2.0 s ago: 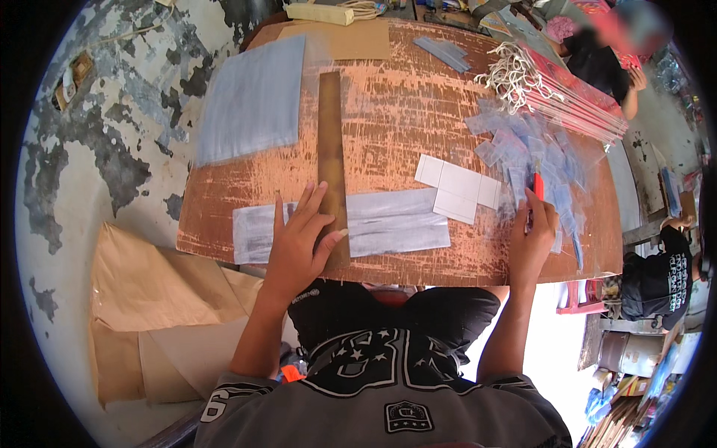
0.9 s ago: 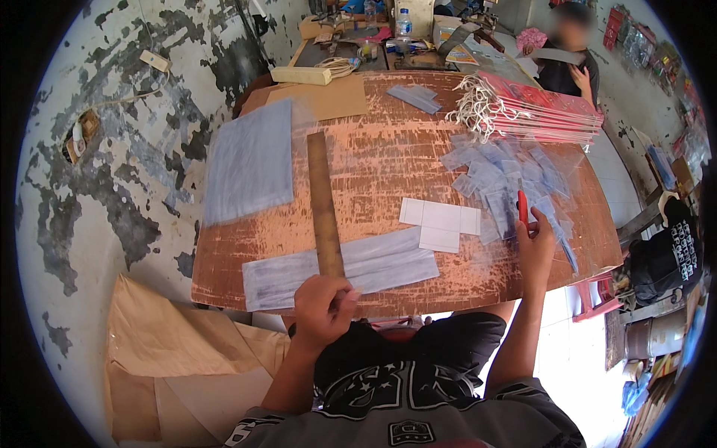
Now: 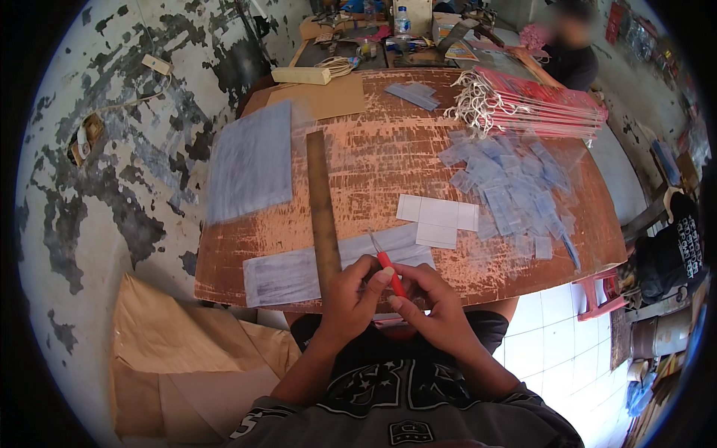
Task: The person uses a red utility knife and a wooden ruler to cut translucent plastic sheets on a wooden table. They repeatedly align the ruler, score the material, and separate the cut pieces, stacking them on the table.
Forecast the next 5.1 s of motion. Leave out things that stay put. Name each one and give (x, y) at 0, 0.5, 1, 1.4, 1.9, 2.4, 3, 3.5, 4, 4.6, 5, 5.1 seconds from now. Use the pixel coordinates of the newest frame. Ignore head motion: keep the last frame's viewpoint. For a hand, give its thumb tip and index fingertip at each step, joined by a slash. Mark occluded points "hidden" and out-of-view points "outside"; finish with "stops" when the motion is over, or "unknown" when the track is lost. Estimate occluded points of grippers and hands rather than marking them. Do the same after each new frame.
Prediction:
red utility knife: (390, 271) (401, 280) (400, 278) (400, 280) (399, 285) (402, 284) (400, 280) (384, 282) (392, 290) (393, 290) (388, 290) (387, 290)
left hand: (389, 271)/(386, 274) (401, 277)/(394, 281) (400, 276)/(398, 285) (400, 274)/(398, 281) (397, 283)/(392, 285) (394, 281)/(402, 284) (396, 283)/(393, 282) (366, 272)/(374, 276) (359, 264)/(385, 275) (363, 266)/(385, 280) stops
right hand: (392, 303)/(393, 263) (396, 290)/(396, 265) (396, 287)/(402, 277) (395, 289)/(403, 279) (386, 307)/(392, 265) (386, 311)/(394, 266) (386, 310)/(392, 264) (388, 311)/(391, 268) (391, 319)/(393, 282) (390, 320)/(389, 287) stops

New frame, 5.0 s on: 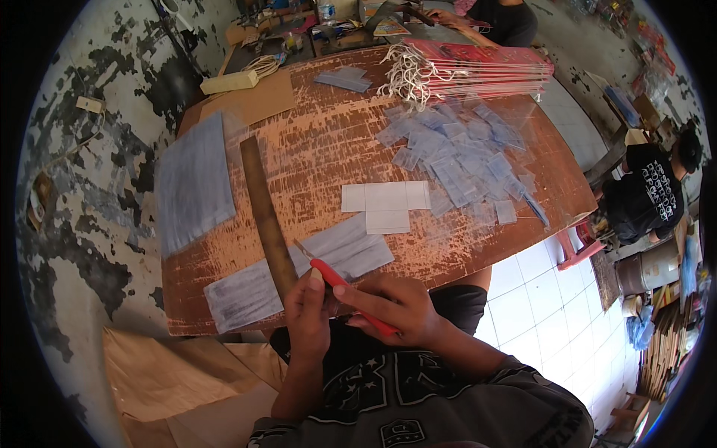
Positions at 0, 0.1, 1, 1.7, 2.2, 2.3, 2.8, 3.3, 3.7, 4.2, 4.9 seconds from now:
red utility knife: (345, 291) (345, 291) (347, 291) (349, 295) (345, 298) (342, 295) (349, 286) (404, 256) (400, 249) (384, 256) (319, 281)
brown wooden ruler: (266, 223) (266, 223) (266, 223) (266, 223) (266, 223) (266, 223) (266, 223) (266, 223) (272, 234) (277, 240) (280, 241)
left hand: (309, 273)/(336, 282) (309, 273)/(336, 282) (306, 273)/(338, 277) (315, 276)/(343, 285) (313, 279)/(340, 288) (311, 276)/(337, 287) (316, 266)/(341, 278) (286, 275)/(282, 262) (297, 294)/(281, 256) (303, 300)/(285, 263) (304, 301)/(286, 262)
right hand: (351, 323)/(338, 290) (351, 323)/(338, 290) (350, 323)/(338, 292) (348, 327)/(339, 288) (341, 319)/(332, 287) (342, 316)/(331, 284) (346, 303)/(339, 272) (399, 268)/(410, 239) (397, 256)/(400, 231) (379, 261)/(383, 239) (312, 281)/(305, 262)

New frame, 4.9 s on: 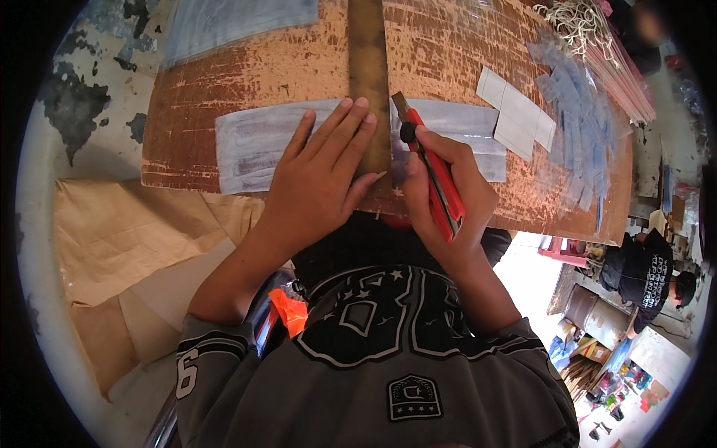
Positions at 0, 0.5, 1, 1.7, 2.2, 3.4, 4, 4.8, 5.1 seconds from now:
red utility knife: (430, 168) (420, 168) (415, 200) (410, 253) (435, 182) (415, 261) (554, 185) (597, 190) (596, 183)
brown wooden ruler: (369, 85) (370, 87) (371, 83) (372, 80) (370, 75) (370, 77) (369, 65) (366, 59) (366, 59)
right hand: (415, 163)/(424, 134) (404, 164)/(413, 136) (403, 199)/(408, 171) (401, 259)/(402, 235) (422, 179)/(431, 153) (407, 264)/(408, 237) (548, 191)/(552, 165) (594, 198)/(600, 173) (591, 188)/(600, 166)

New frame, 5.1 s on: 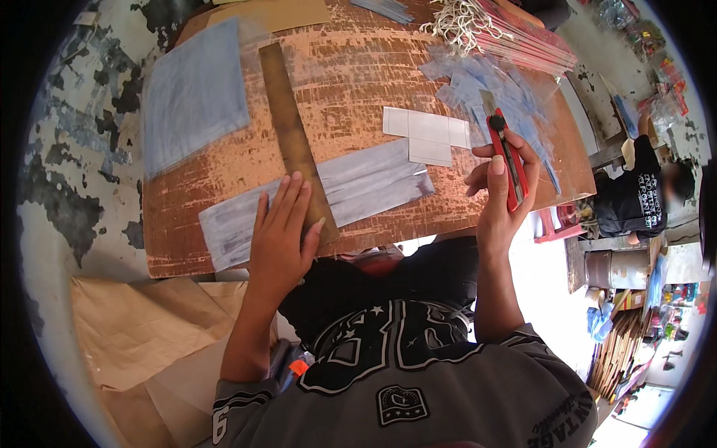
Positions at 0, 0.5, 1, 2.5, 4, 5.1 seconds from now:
red utility knife: (505, 151) (497, 133) (468, 120) (509, 122) (496, 117) (496, 117)
white T-shaped paper template: (429, 134) (429, 134) (428, 134) (489, 111) (490, 120) (490, 120)
right hand: (498, 159)/(506, 135) (485, 145)/(490, 129) (458, 141)/(462, 120) (486, 132)/(506, 118) (351, 197)/(349, 155) (370, 185)/(365, 141)

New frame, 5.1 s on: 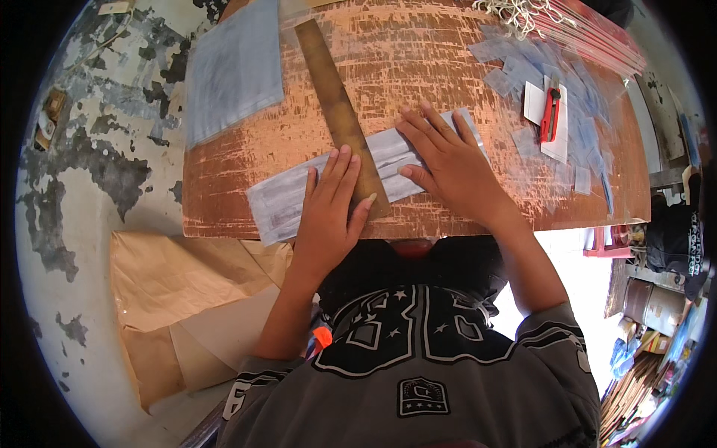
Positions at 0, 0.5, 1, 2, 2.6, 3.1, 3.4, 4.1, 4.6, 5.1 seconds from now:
brown wooden ruler: (339, 114) (357, 112) (361, 121) (378, 153) stops
long translucent plastic strip stack: (374, 171) (398, 163) stops
left hand: (367, 200)/(358, 157) (394, 198)/(376, 153) (381, 196)/(381, 166) (387, 192)/(379, 155) (394, 193)/(389, 153) unknown
right hand: (404, 170)/(403, 123) (435, 187)/(438, 165) (404, 228)/(420, 194) (409, 277)/(421, 226) (408, 273)/(424, 233) stops

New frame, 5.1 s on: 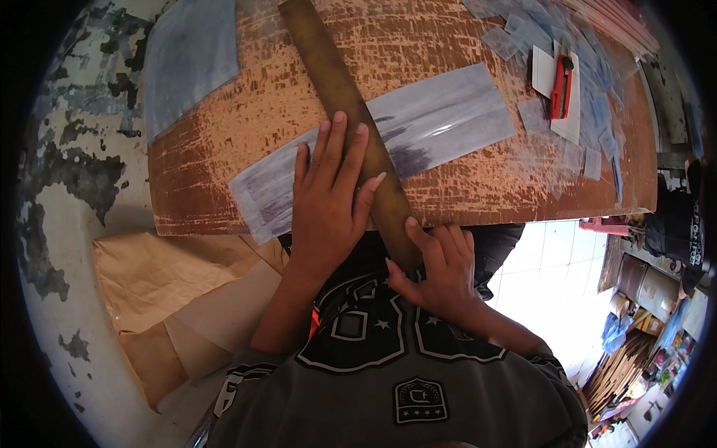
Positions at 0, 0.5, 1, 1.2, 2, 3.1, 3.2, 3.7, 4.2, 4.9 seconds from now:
left hand: (375, 179)/(363, 127) (377, 182)/(363, 128) (384, 190)/(363, 127) (385, 190)/(363, 127) (388, 192)/(363, 126) (384, 188)/(362, 127) stops

